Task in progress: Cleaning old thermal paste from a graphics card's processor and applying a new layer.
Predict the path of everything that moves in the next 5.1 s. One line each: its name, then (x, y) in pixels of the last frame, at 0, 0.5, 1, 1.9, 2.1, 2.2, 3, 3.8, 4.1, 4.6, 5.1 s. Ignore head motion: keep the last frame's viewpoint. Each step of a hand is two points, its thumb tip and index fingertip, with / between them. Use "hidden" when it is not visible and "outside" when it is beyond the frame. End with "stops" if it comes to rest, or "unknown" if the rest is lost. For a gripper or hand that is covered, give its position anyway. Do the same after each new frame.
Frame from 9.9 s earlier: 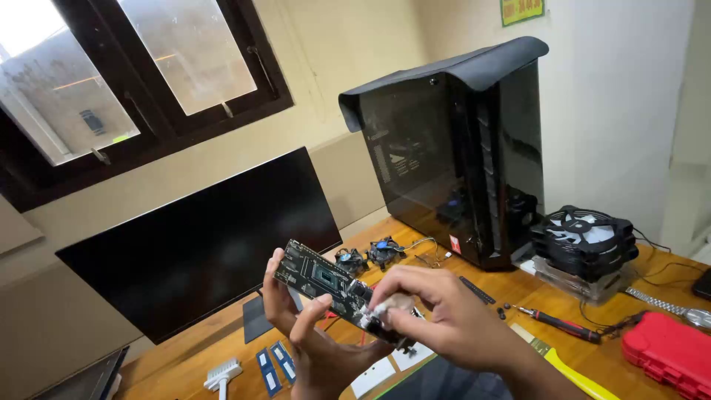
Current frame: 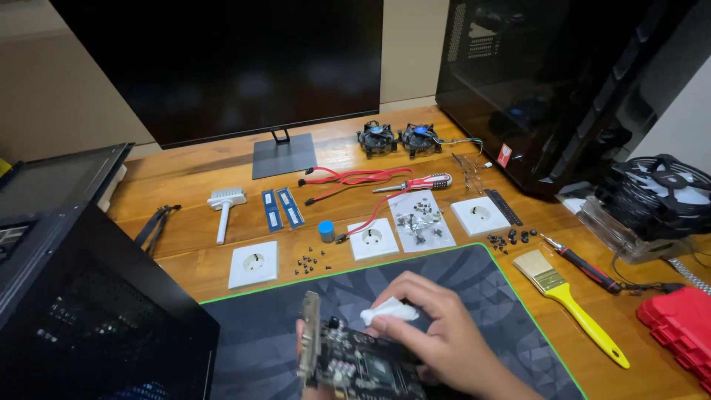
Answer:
bare graphics card: hidden hidden (336, 358) (347, 300) (374, 263) (386, 238) (411, 209) (395, 230) (401, 225) (399, 218) (383, 218)
crumpled white tissue: (389, 312) (375, 334) (393, 305) (438, 331) (446, 306) (444, 292) hidden (460, 273) (463, 269) (467, 261) (438, 281)
right hand: (377, 317)/(376, 317) (361, 344)/(363, 341) (378, 313)/(382, 314) (399, 285)/(435, 331) (426, 266)/(432, 301) (431, 254)/(430, 283) (450, 230)/(448, 235) (416, 253)/(439, 268) (449, 228)/(447, 252) (440, 237)/(436, 251) (431, 241)/(430, 255)

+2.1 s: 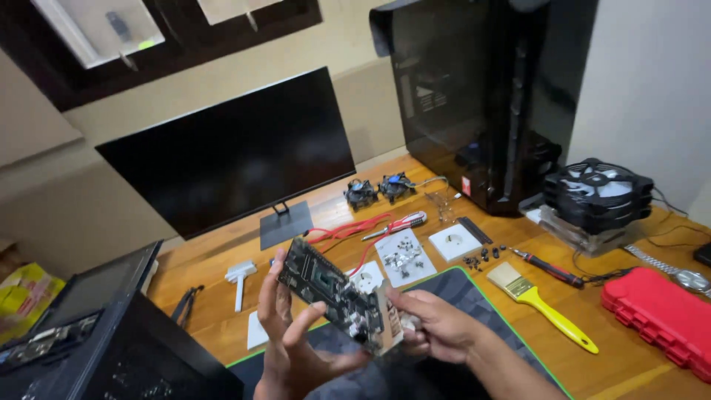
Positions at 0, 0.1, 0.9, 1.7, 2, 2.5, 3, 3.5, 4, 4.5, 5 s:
bare graphics card: (337, 296) (345, 276) (367, 251) (365, 269) (366, 264) (366, 259) (356, 262) (358, 265) (362, 271) (355, 282) (378, 306)
crumpled white tissue: (409, 322) (409, 312) hidden (420, 294) (421, 290) (424, 283) (409, 305) (409, 310) (413, 301) (418, 293) (422, 285)
left hand: (371, 350)/(319, 310) (375, 331)/(332, 290) (345, 288)/(299, 247) (388, 306)/(316, 252) (345, 277)/(306, 250) (365, 287)/(349, 268) (389, 302)/(344, 269) (380, 298)/(323, 284) (356, 298)/(356, 280) (332, 304)/(322, 291) (348, 307)/(348, 300)
right hand: (387, 293)/(398, 320) (392, 283)/(397, 307) (405, 261)/(407, 265) (380, 284)/(403, 294) (403, 259)/(409, 279) (398, 268)/(399, 280) (395, 273)/(399, 285) (390, 272)/(396, 293) (381, 281)/(404, 302) (367, 303)/(394, 337) (414, 285)/(406, 282)

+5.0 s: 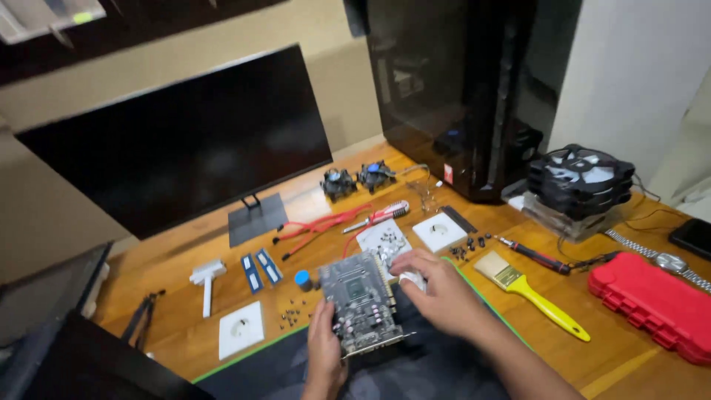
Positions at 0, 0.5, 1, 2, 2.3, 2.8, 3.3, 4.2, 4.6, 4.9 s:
bare graphics card: (360, 302) (378, 320) (379, 319) (388, 312) stops
crumpled white tissue: (411, 280) (390, 304) (376, 311) (369, 321) (370, 318) (372, 321) (367, 321) (367, 318) (365, 314) hidden
left hand: (328, 306)/(328, 297) (349, 315)/(356, 305) (346, 316)/(352, 303) (368, 315)/(374, 292) (371, 322)/(376, 293) (371, 326)/(375, 293) (366, 321)/(372, 298) (362, 303)/(375, 295) (360, 303)/(371, 295) (361, 307)/(372, 300)
right hand: (403, 281)/(394, 277) (375, 311)/(383, 306) (379, 324)/(369, 287) (376, 325)/(369, 325) (380, 322)/(372, 324) (382, 326)/(374, 327) (378, 329)/(374, 328) (378, 323)/(384, 320) (376, 319)/(381, 319) (376, 329)/(381, 324)

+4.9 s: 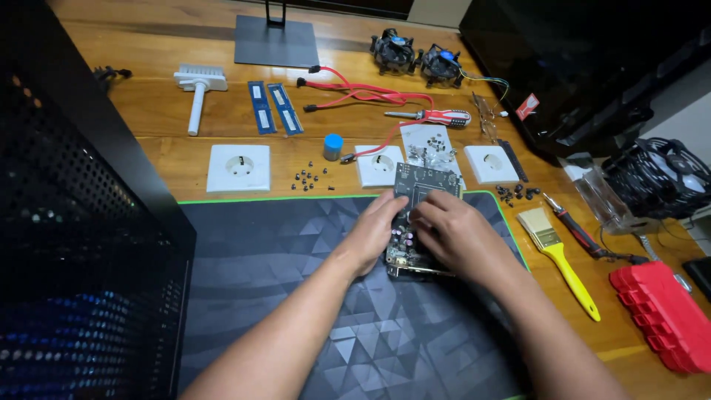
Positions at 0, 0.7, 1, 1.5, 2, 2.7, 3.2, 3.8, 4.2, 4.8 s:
bare graphics card: (423, 220) (423, 220) (423, 220) (420, 219) (420, 220) (413, 228) (419, 231) (425, 236) (437, 240) (442, 255)
crumpled white tissue: hidden hidden hidden hidden (413, 208) (500, 184) (491, 204) (470, 205) (431, 211) (416, 219)
left hand: (398, 201)/(405, 199) (402, 192)/(407, 192) (406, 184)/(408, 186) (399, 183)/(406, 184) (392, 188)/(396, 185) (379, 200)/(386, 191) (401, 192)/(419, 191) (407, 195)/(408, 189) (426, 215)/(423, 205) (418, 218)/(416, 218)
right hand: (416, 231)/(428, 229) (415, 229)/(420, 225) (413, 228)/(418, 222) (392, 226)/(396, 225) (418, 218)/(415, 209) (497, 185)/(505, 172) (485, 212)/(487, 177) (467, 210)/(481, 212) (448, 218)/(448, 216) (480, 211)/(458, 218)

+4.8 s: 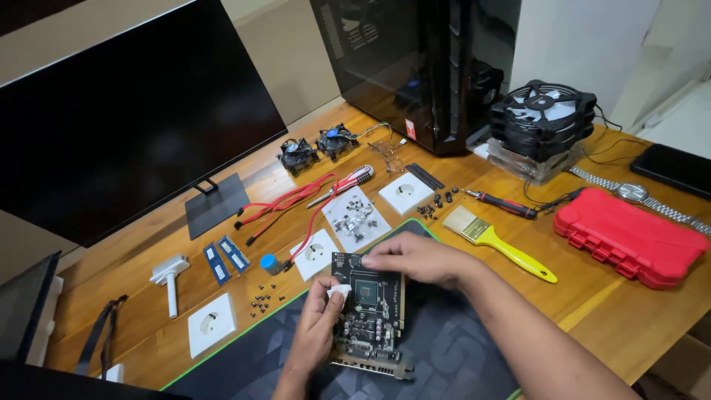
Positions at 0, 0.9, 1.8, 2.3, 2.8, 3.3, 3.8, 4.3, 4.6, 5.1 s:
bare graphics card: (368, 312) (369, 314) (357, 331) stops
crumpled white tissue: (339, 292) (350, 311) outside (344, 370) (338, 367) (341, 365) (345, 363) (350, 357) (348, 355) (324, 322)
left hand: (338, 292)/(340, 290) (354, 317)/(347, 313) outside/(334, 398) (349, 373)/(343, 371) (333, 369)/(338, 365) (350, 377)/(351, 375) (339, 357)/(338, 361) (342, 359)/(346, 362) (341, 357)/(343, 360) (318, 327)/(317, 332)
right hand: (365, 264)/(361, 275) (371, 263)/(375, 275) (352, 284)/(373, 288) (352, 283)/(373, 289) (354, 283)/(367, 293) (351, 283)/(369, 294) (354, 280)/(357, 294) (355, 278)/(361, 292) (355, 278)/(369, 292) (356, 276)/(369, 288)

